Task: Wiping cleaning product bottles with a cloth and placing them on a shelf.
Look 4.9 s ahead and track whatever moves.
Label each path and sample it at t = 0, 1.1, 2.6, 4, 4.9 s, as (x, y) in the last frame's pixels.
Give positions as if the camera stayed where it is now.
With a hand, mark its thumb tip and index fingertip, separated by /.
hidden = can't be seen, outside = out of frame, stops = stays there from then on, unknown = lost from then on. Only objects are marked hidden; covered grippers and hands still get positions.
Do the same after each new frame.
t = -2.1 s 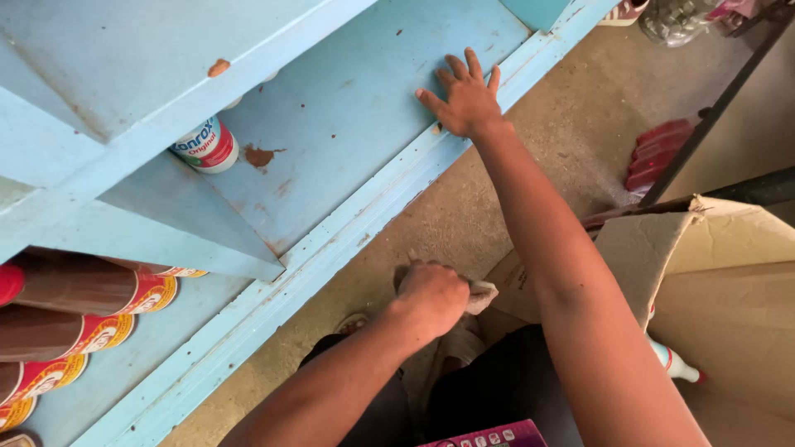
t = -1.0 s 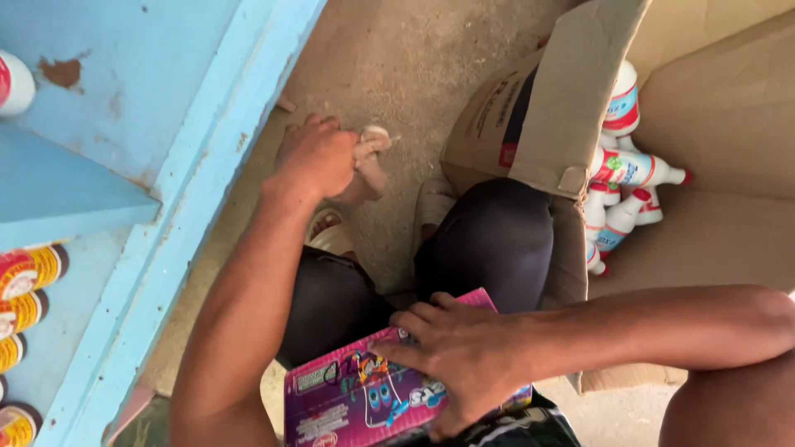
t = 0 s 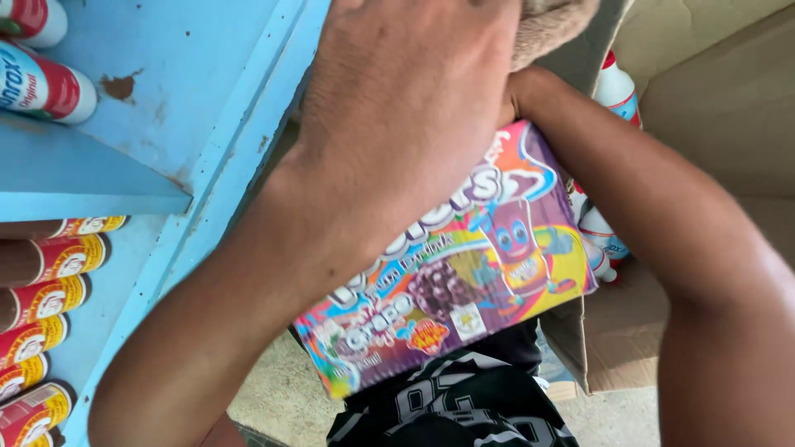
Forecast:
brown cloth with stars: hidden (564, 96) (495, 83) (435, 27) (424, 57)
purple Koolers grape drink box: (447, 267) (391, 285) stops
white Zonrox bottle with red cap: hidden hidden (611, 195) outside (467, 17)
right hand: (468, 150)/(444, 129) (582, 137)/(567, 130) (592, 206)/(646, 155) outside outside

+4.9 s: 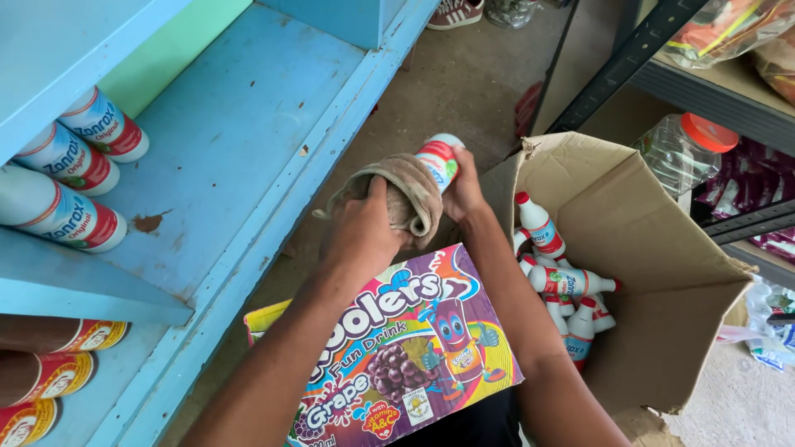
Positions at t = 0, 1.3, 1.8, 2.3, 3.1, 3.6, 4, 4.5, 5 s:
brown cloth with stars: (400, 192) (363, 148) (398, 164) (412, 169) (286, 137) (330, 136) (317, 138) (291, 143) (270, 146)
white Zonrox bottle with red cap: (429, 168) (401, 181) (415, 198) (408, 174) (395, 127) (367, 156) (356, 173) (347, 175) (332, 183)
left hand: (413, 235)/(384, 177) (386, 162)/(363, 170) (415, 186)/(391, 194) (438, 205)/(406, 190) (322, 155)/(272, 118) (354, 143)/(279, 122) (331, 150)/(285, 123) (305, 145)/(267, 118) (284, 145)/(262, 116)
right hand: (457, 147)/(425, 146) (431, 152)/(404, 152) (425, 156)/(403, 156) (416, 156)/(389, 156) (435, 152)/(393, 148) (411, 184)/(375, 165) (402, 170)/(367, 181) (411, 169)/(366, 198) (396, 197)/(360, 198)

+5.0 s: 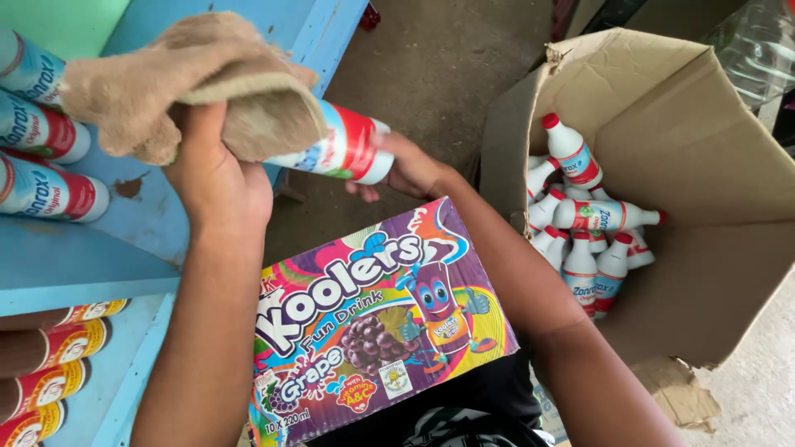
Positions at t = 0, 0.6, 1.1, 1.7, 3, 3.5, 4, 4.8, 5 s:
brown cloth with stars: (199, 89) (193, 97) (222, 89) (213, 106) (281, 119) (150, 106) (184, 115) (246, 114) (294, 133)
white Zonrox bottle with red cap: (292, 130) (275, 125) (284, 125) (275, 115) (300, 64) (261, 118) (272, 106) (271, 87) (288, 64)
left hand: (213, 86)/(185, 51) (191, 97)/(188, 68) (183, 91)/(191, 68) (200, 110)/(210, 71) (322, 128)/(298, 93) (197, 103)/(176, 66) (246, 103)/(214, 72) (290, 121)/(260, 84) (336, 136)/(319, 107)
right hand: (372, 142)/(338, 145) (350, 152)/(325, 131) (334, 179)/(334, 109) (345, 176)/(329, 106) (395, 130)/(340, 165) (336, 178)/(332, 97) (364, 138)/(332, 142) (360, 149)/(332, 113) (345, 160)/(354, 86)

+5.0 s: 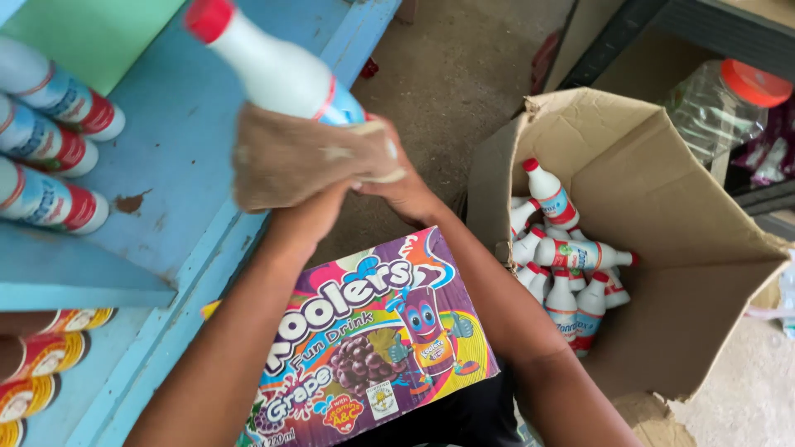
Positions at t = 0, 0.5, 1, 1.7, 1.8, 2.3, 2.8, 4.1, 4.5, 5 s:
brown cloth with stars: (311, 159) (274, 147) (257, 142) (330, 146) (318, 148) (309, 148) (329, 143) (271, 121) (291, 121) (322, 132)
purple Koolers grape drink box: (360, 341) (360, 341) (377, 341) (394, 344) stops
white Zonrox bottle with red cap: (311, 99) (287, 119) (281, 117) (352, 111) (350, 118) (348, 115) (404, 98) (389, 83) (406, 86) (414, 87)
left hand: (349, 164)/(335, 137) (318, 147)/(288, 121) (299, 140)/(273, 113) (379, 157)/(351, 122) (383, 156)/(363, 125) (375, 148)/(344, 113) (366, 153)/(341, 114) (293, 111)/(289, 95) (340, 130)/(344, 116) (361, 150)/(351, 123)
right hand: (356, 186)/(366, 120) (347, 206)/(338, 144) (446, 212)/(409, 238) (407, 198)/(415, 131) (324, 163)/(343, 69) (320, 68)/(333, 18) (451, 20)/(433, 41) (429, 36)/(381, 40) (461, 43)/(410, 46) (471, 48)/(410, 48)

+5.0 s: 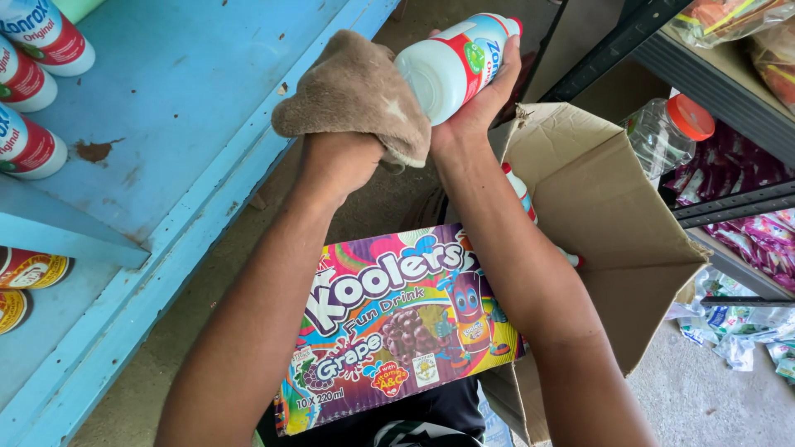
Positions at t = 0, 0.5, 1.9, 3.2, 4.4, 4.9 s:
left hand: (394, 123)/(386, 93) (406, 132)/(401, 101) (400, 119)/(379, 84) (404, 126)/(392, 95) (369, 87)/(372, 70) (371, 89)/(373, 73)

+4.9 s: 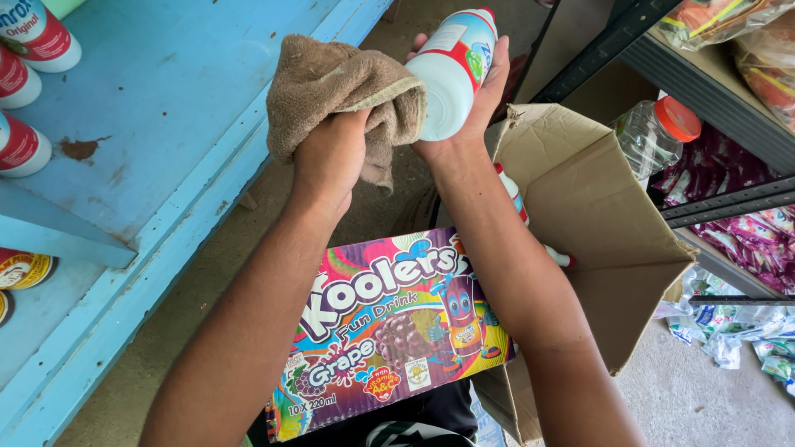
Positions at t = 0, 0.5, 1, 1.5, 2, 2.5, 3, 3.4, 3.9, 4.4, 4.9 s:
brown cloth with stars: (342, 93) (345, 106) (338, 111) (330, 106) (289, 89) (262, 77) (269, 75) (259, 77) (257, 79) (250, 88) (225, 90)
white Zonrox bottle with red cap: (450, 72) (453, 57) (408, 54) (374, 70) (316, 60) (290, 46) (310, 51) (323, 69) (328, 78) (319, 106) (297, 106)
left hand: (369, 89)/(371, 73) (396, 130)/(384, 96) (394, 140)/(378, 105) (397, 121)/(363, 80) (318, 73)/(311, 55) (277, 57)/(279, 42) (286, 61)/(277, 39) (283, 60)/(261, 38) (278, 53)/(233, 27) (282, 66)/(243, 40) (268, 144)/(245, 119)
right hand: (510, 38)/(443, 31) (504, 36)/(463, 27) (405, 77)/(401, 26) (403, 77)/(389, 9) (381, 58)/(350, 67) (354, 88)/(355, 30) (389, 41)/(402, 16) (397, 41)/(386, 37) (395, 47)/(380, 44) (359, 71)/(342, 87) (338, 170)/(322, 77)

